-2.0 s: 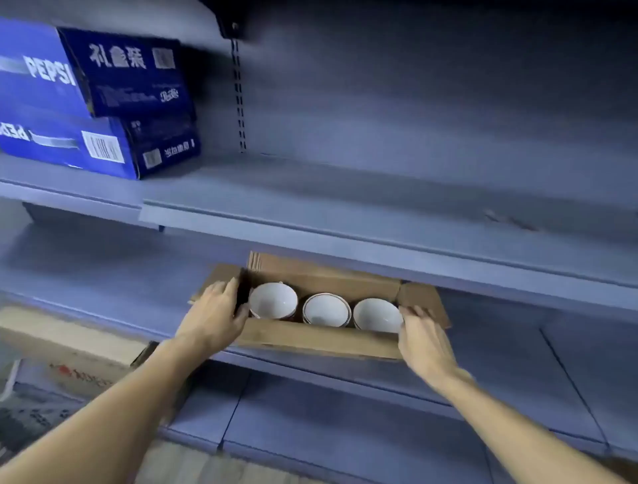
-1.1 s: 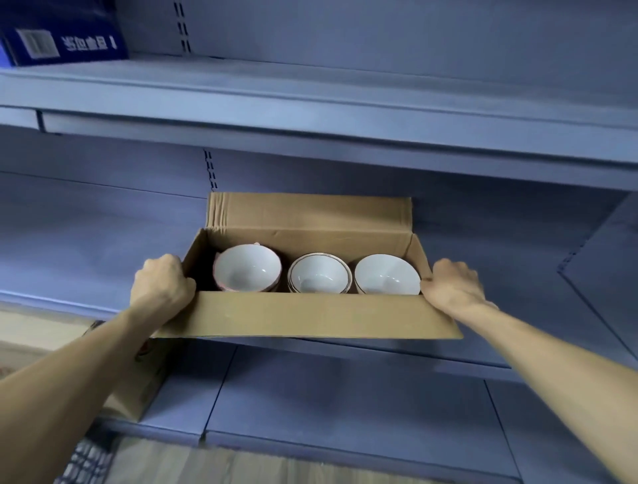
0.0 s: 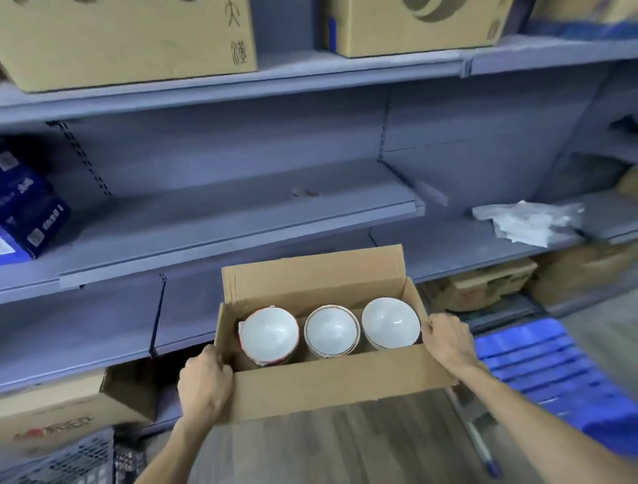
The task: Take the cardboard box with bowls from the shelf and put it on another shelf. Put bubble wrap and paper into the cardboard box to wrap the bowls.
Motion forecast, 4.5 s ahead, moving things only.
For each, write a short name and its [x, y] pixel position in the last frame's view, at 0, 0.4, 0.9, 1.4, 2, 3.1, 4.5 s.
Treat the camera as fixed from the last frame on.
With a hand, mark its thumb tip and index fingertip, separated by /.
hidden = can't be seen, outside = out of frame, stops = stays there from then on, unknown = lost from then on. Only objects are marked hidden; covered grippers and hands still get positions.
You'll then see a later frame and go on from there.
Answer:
open cardboard box with bowls: [327, 334] [484, 323] [599, 284] [552, 236] [490, 222] [436, 240] [435, 237]
left hand: [216, 368]/[217, 368] [381, 305]/[382, 303] [502, 238]/[500, 238] [483, 203]/[480, 205] [441, 205]/[440, 207] [409, 246]/[407, 246] [452, 217]/[449, 208]
right hand: [431, 325]/[434, 334] outside outside outside [581, 207]/[583, 216] [503, 223]/[507, 230] [498, 211]/[495, 207]

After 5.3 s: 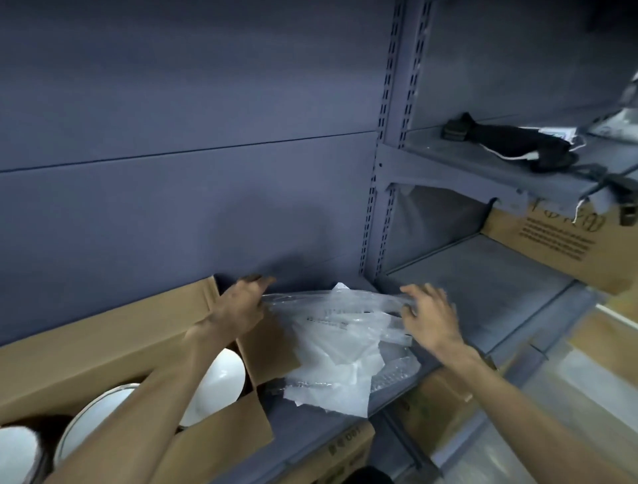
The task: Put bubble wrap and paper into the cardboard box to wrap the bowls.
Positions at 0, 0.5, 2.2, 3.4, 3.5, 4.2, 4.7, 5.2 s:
clear bubble wrap strip: [334, 300] [342, 300] [67, 396] [70, 422] [70, 421] [128, 396] stops
clear bubble wrap strip: [344, 321] [344, 321] [344, 321] [344, 321] [344, 321] [344, 321] [344, 321] [352, 290]
left hand: [258, 303]/[274, 276] [277, 299]/[280, 296] outside outside outside [61, 357]/[60, 356] [288, 298]/[293, 274] [285, 284]/[291, 278]
right hand: [407, 308]/[404, 289] [412, 309]/[404, 301] [205, 352]/[209, 347] [190, 350]/[181, 350] [183, 348]/[194, 357] [221, 317]/[221, 325] [382, 330]/[384, 303] [415, 304]/[409, 304]

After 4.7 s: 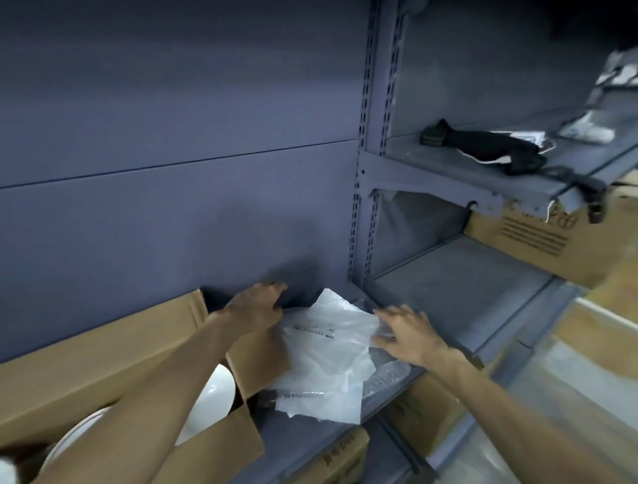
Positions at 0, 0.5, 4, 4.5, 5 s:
clear bubble wrap strip: [324, 329] [340, 296] outside outside outside
left hand: [277, 307]/[281, 283] [274, 292]/[280, 286] unknown
right hand: [372, 334]/[373, 307] [403, 307]/[397, 307] [98, 439]/[152, 467] [101, 440]/[176, 424] [62, 461]/[156, 432]

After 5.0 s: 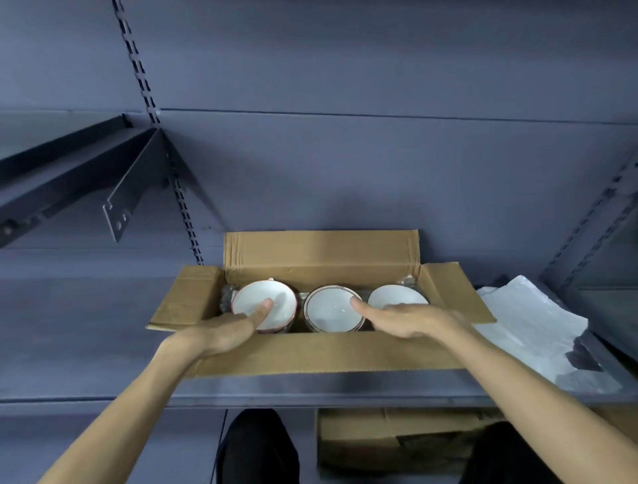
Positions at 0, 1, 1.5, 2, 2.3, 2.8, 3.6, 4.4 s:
clear bubble wrap strip: [324, 334] [312, 326] [329, 332] [331, 354] hidden hidden hidden [292, 366]
white paper sheet: [533, 311] [533, 311] [533, 311] [533, 311] [533, 311] [539, 316] [532, 238] [290, 262]
left hand: [270, 299]/[261, 323] [357, 295]/[351, 304] [287, 341]/[280, 351] [281, 368]/[267, 369] [332, 305]/[330, 308] [480, 276]/[489, 273] [501, 240]/[495, 221] [263, 248]/[256, 252]
right hand: [349, 299]/[374, 318] [382, 291]/[383, 296] [378, 339]/[375, 344] [382, 362]/[380, 364] [395, 330]/[395, 342] [571, 332]/[568, 329] [576, 252]/[583, 256] [316, 265]/[324, 268]

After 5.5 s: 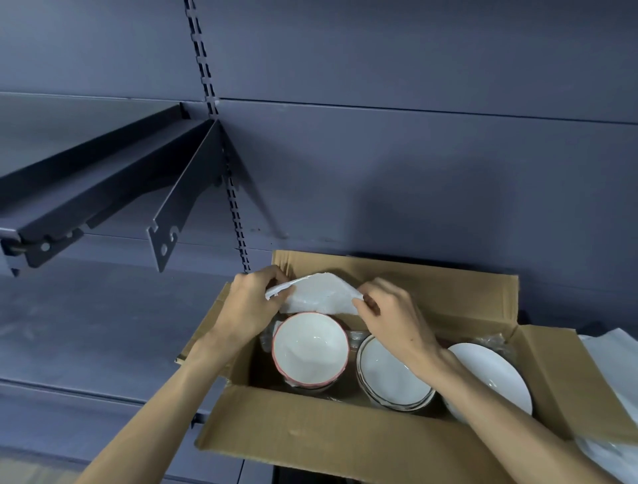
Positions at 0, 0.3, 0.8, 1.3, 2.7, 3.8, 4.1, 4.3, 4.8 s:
white paper sheet: [317, 294] [315, 307] [310, 296] [318, 303] [300, 300] stops
white paper sheet: [613, 359] [613, 359] [613, 359] [613, 359] [613, 359] outside [526, 271] [456, 287] [404, 318]
left hand: [287, 287]/[285, 286] [283, 300]/[279, 305] [276, 295]/[274, 285] [284, 300]/[276, 296] [400, 281]/[400, 268] [527, 300]/[540, 292] [461, 266]/[454, 181] [417, 266]/[423, 225] [370, 297]/[373, 293]
right hand: [362, 298]/[366, 306] [363, 318]/[359, 319] [353, 305]/[363, 315] [363, 313]/[375, 328] [452, 303]/[450, 299] outside [582, 279]/[590, 289] [507, 272]/[517, 281] [440, 312]/[443, 316]

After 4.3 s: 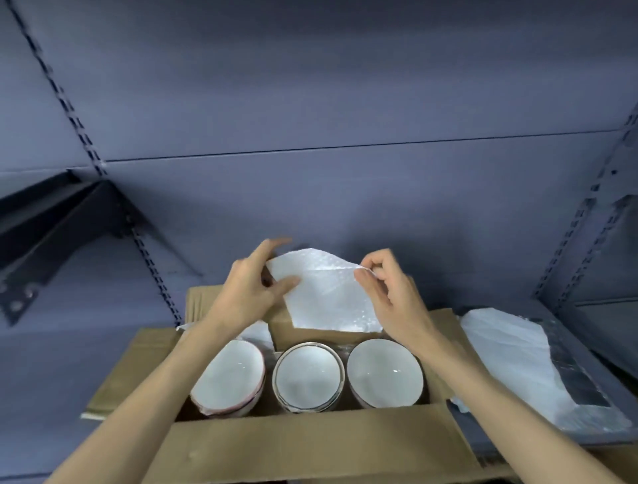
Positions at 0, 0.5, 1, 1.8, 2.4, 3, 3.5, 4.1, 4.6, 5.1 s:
white paper sheet: [327, 291] [300, 328] [298, 337] [311, 329] stops
white paper sheet: [508, 344] [508, 344] [508, 344] [508, 344] [508, 348] [518, 304] [388, 258] [376, 308] [365, 323] [360, 323]
left hand: [297, 279]/[294, 244] [271, 315]/[274, 311] [261, 333]/[268, 328] [297, 321]/[295, 308] [444, 311]/[443, 306] [420, 301]/[426, 291] [368, 284]/[335, 201] [345, 307]/[318, 316] [325, 326]/[327, 328] [323, 321]/[324, 309]
right hand: [359, 271]/[366, 277] [334, 316]/[337, 319] [337, 326]/[335, 333] [358, 319]/[354, 320] [535, 351]/[551, 359] [541, 322]/[549, 326] [426, 280]/[414, 280] [409, 312]/[407, 266] [409, 316]/[406, 313] [398, 318]/[409, 332]

